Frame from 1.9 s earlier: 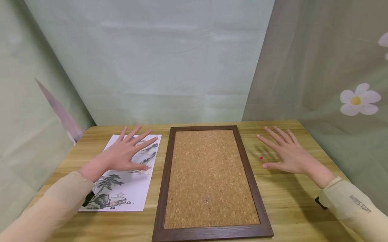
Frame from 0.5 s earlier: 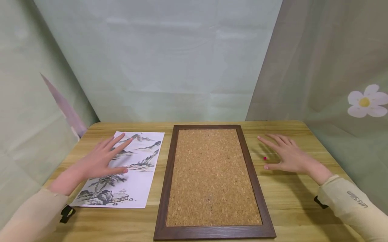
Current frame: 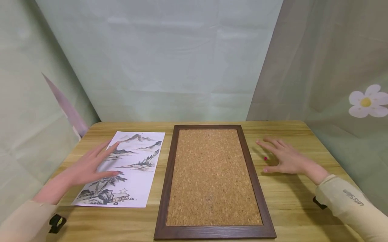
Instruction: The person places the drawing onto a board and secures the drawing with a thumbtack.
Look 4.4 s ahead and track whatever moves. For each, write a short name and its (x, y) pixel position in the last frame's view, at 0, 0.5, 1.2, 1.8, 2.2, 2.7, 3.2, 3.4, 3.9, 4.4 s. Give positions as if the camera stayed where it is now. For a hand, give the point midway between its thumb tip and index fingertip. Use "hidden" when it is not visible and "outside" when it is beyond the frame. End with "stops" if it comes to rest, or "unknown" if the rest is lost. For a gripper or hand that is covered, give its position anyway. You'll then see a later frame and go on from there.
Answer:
landscape ink drawing on white paper: (127, 167) (127, 167) (127, 167) (127, 167) (127, 167) (127, 167) (127, 167) (126, 167) (127, 163) (131, 151)
left hand: (110, 159) (102, 161) (94, 164) (93, 167) (92, 169) (92, 172) (88, 172) (86, 171) (88, 166) (89, 160)

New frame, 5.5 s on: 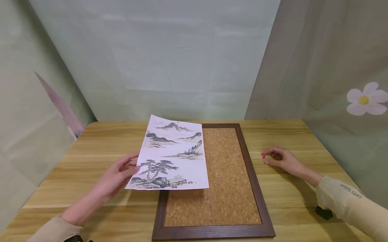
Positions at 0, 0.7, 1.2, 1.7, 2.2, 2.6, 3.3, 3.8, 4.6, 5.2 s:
red thumbtack: (264, 157) (264, 157) (264, 157) (264, 157) (264, 157) (264, 157) (264, 157) (264, 157) (264, 157) (217, 128)
left hand: (132, 161) (133, 161) (133, 159) (134, 156) (134, 156) (134, 156) (133, 159) (138, 164) (147, 178) (149, 182)
right hand: (257, 158) (241, 149) (238, 148) (234, 148) (230, 146) (230, 147) (227, 145) stops

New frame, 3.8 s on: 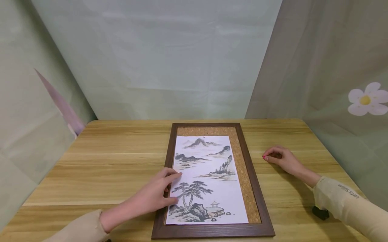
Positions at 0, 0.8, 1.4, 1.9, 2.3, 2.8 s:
red thumbtack: (264, 157) (264, 157) (264, 157) (258, 147) (240, 138) (220, 132)
left hand: (173, 186) (184, 201) (186, 206) stops
right hand: (258, 158) (258, 158) (259, 158) (252, 147) (235, 138) (214, 132)

